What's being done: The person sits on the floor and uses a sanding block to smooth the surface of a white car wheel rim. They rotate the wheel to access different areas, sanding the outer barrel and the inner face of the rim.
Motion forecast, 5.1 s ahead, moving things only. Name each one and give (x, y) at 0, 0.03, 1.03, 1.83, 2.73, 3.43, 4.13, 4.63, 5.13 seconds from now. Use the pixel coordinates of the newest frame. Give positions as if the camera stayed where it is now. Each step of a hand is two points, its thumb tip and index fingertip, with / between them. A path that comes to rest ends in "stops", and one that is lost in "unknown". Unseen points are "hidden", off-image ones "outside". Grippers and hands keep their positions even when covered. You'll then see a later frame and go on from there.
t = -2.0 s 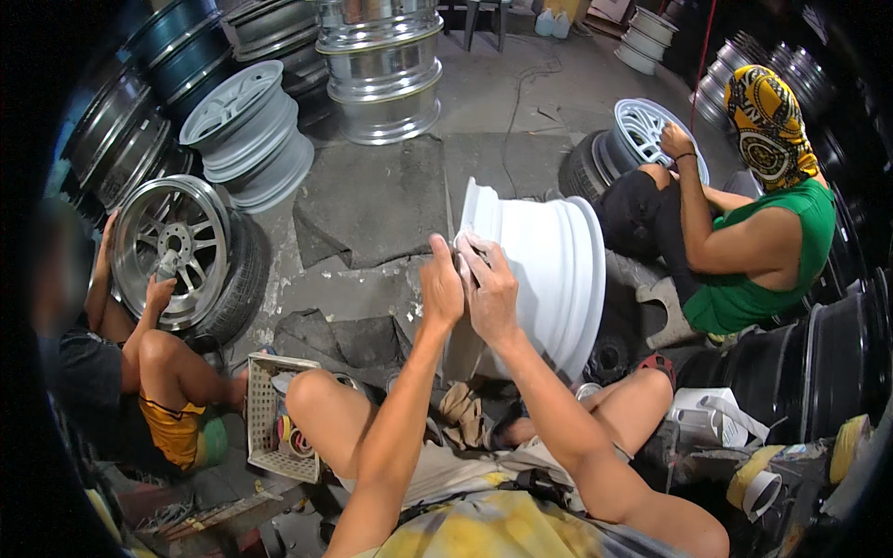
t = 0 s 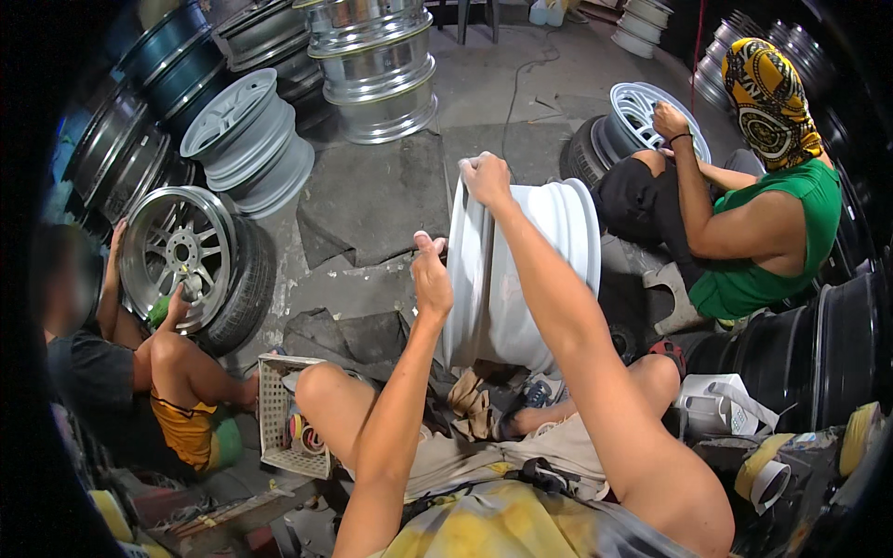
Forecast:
white car wheel rim: (522, 271) (517, 270) (502, 255) (496, 261) (498, 251) (507, 262) (507, 257) (508, 268) (501, 257)
small sanding block: (470, 166) (465, 167) (516, 232) (499, 178) (513, 252) (482, 186) (536, 172) (557, 181) (569, 242)
left hand: (419, 235)/(445, 243) (418, 229)/(441, 241) (467, 216)/(440, 225) (454, 296)/(428, 275) (439, 190)/(430, 204) (445, 216)/(438, 230) (452, 200)/(443, 215) (444, 237)/(437, 249) (442, 214)/(434, 229)
right hand: (465, 160)/(471, 172) (462, 164)/(467, 176) (516, 253)/(513, 239) (496, 180)/(507, 182) (515, 274)/(506, 251) (476, 191)/(482, 197) (534, 181)/(543, 183) (553, 187)/(556, 185) (573, 250)/(565, 234)

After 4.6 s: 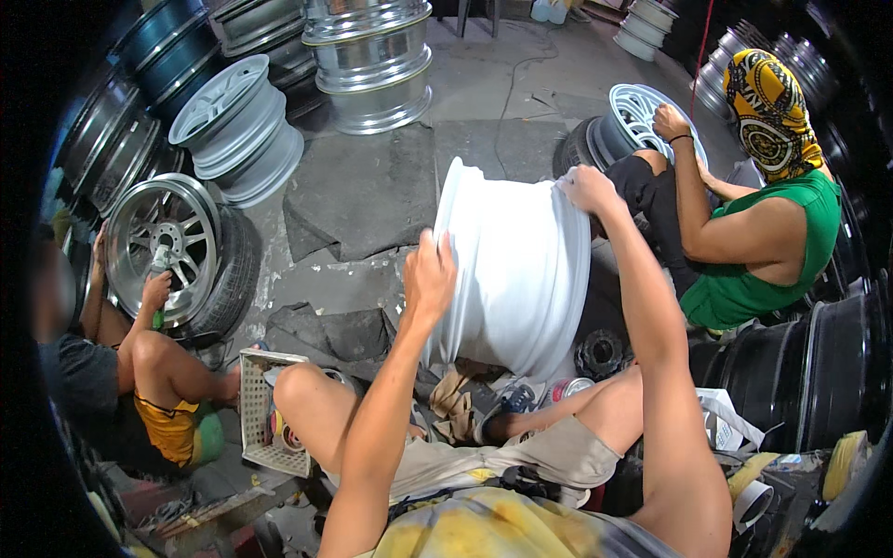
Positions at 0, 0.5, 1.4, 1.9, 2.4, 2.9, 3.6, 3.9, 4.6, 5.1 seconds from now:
white car wheel rim: (509, 271) (503, 259) (516, 277) (516, 280) (502, 275) (502, 261) (492, 287) (506, 266) (497, 259) (505, 273)
small sanding block: (567, 183) (575, 249) (554, 183) (559, 188) (547, 206) (491, 271) (478, 225) (519, 179) (453, 215) (460, 168)
left hand: (445, 233)/(437, 245) (445, 209)/(436, 224) (453, 248)/(444, 257) (452, 251)/(444, 266) (445, 235)/(439, 251) (438, 229)/(435, 243) (433, 249)/(434, 284) (447, 218)/(450, 246) (415, 209)/(435, 248) (420, 239)/(440, 275)
right hand: (562, 188)/(566, 186) (579, 258)/(572, 241) (554, 183)/(560, 186) (554, 190)/(562, 186) (545, 226)/(544, 215) (496, 280)/(485, 259) (480, 224)/(482, 216) (504, 183)/(513, 184) (457, 227)/(458, 222) (462, 173)/(469, 174)

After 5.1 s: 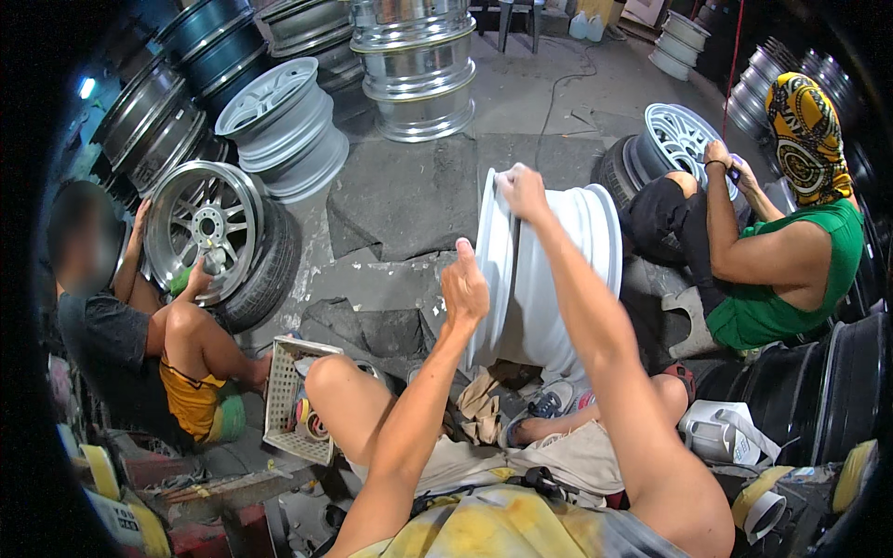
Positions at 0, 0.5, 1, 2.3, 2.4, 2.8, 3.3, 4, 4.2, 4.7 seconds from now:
white car wheel rim: (544, 278) (551, 277) (557, 276) (547, 287) (536, 278) (553, 286) (554, 281) (551, 275) (534, 260) (539, 256)
small sanding block: (505, 179) (517, 180) (526, 179) (490, 179) (476, 230) (509, 178) (533, 186) (533, 182) (517, 256) (534, 203)
left hand: (467, 240)/(482, 277) (464, 248)/(477, 285) (468, 246)/(483, 280) (458, 288)/(470, 317) (449, 275)/(465, 305) (455, 283)/(471, 307) (494, 253)/(487, 278) (503, 245)/(486, 264) (494, 208)/(474, 229) (506, 201)/(481, 221)
right hand: (506, 183)/(513, 184) (511, 181)/(517, 187) (514, 183)/(519, 188) (484, 188)/(493, 192) (471, 236)/(474, 226) (501, 174)/(507, 186) (523, 194)/(527, 193) (524, 183)/(530, 189) (523, 266)/(517, 250) (538, 222)/(538, 208)

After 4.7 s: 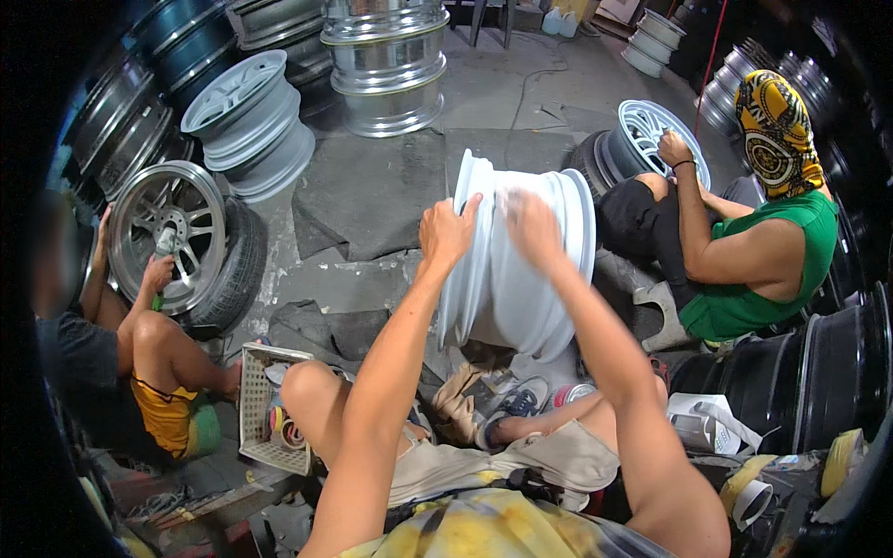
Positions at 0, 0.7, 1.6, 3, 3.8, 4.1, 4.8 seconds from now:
small sanding block: (513, 201) (533, 273) (563, 181) (555, 226) (514, 215) (504, 205) (574, 277)
left hand: (486, 198)/(459, 218) (493, 193)/(457, 204) (505, 226)/(469, 235) (485, 207)/(453, 220) (486, 224)/(456, 236) (486, 206)/(455, 219) (489, 184)/(455, 196)
right hand: (517, 220)/(516, 206) (531, 287)/(521, 265) (565, 184)/(571, 190) (547, 239)/(546, 224) (510, 228)/(511, 219) (512, 223)/(511, 208) (568, 283)/(569, 262)

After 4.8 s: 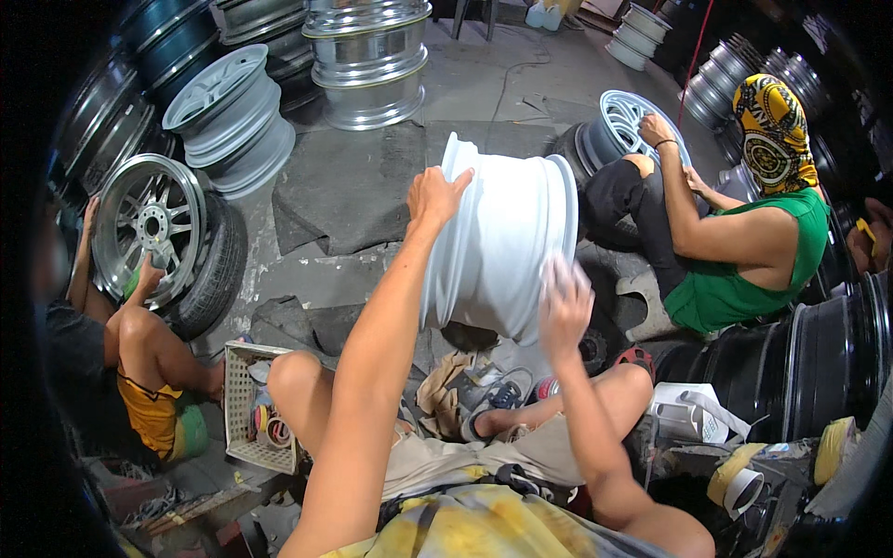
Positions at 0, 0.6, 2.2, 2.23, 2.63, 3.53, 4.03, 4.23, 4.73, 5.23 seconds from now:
white car wheel rim: (501, 241) (493, 253) (497, 252) (497, 251) (518, 273) (495, 254) (495, 259) (501, 257) (501, 249) (506, 251)
small sanding block: (557, 268) (553, 176) (573, 225) (571, 249) (563, 190) (558, 255) (552, 193) (554, 247) (487, 271) (503, 166)
left hand: (471, 174)/(437, 187) (463, 207)/(433, 220) (464, 208)/(431, 222) (467, 204)/(434, 219) (474, 263)/(447, 275) (467, 212)/(433, 226) (468, 218)/(436, 233) (470, 219)/(437, 236) (444, 199)/(436, 221) (427, 317)/(431, 327)
right hand: (551, 274)/(551, 253) (555, 191)/(560, 187) (565, 241)/(564, 226) (567, 252)/(566, 237) (561, 188)/(565, 191) (553, 257)/(550, 241) (545, 207)/(549, 200) (542, 251)/(543, 234) (490, 275)/(483, 258) (501, 162)/(504, 168)

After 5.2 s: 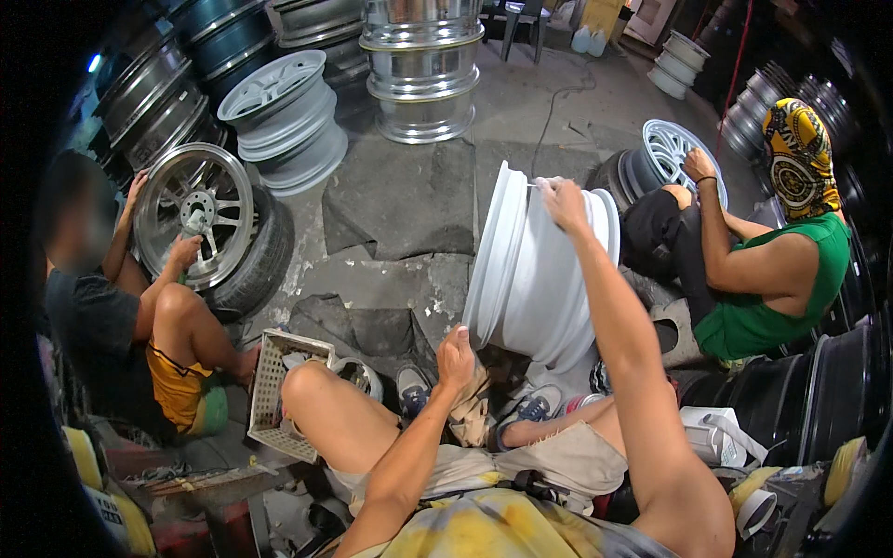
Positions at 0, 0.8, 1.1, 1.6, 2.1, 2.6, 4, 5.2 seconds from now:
small sanding block: (543, 186) (497, 239) (514, 181) (491, 217) (477, 231) (467, 238) (508, 217) (534, 215)
left hand: (464, 325)/(466, 336) (465, 218)/(470, 255) (470, 260)/(475, 298) (453, 270)/(462, 302) (453, 259)/(465, 281) (456, 267)/(468, 299) (468, 258)/(471, 288) (487, 224)/(479, 251)
right hand: (541, 181)/(544, 188) (494, 257)/(490, 244) (507, 189)/(512, 193) (487, 225)/(486, 216) (481, 239)/(480, 228) (468, 244)/(465, 227) (502, 222)/(502, 219) (533, 225)/(537, 212)

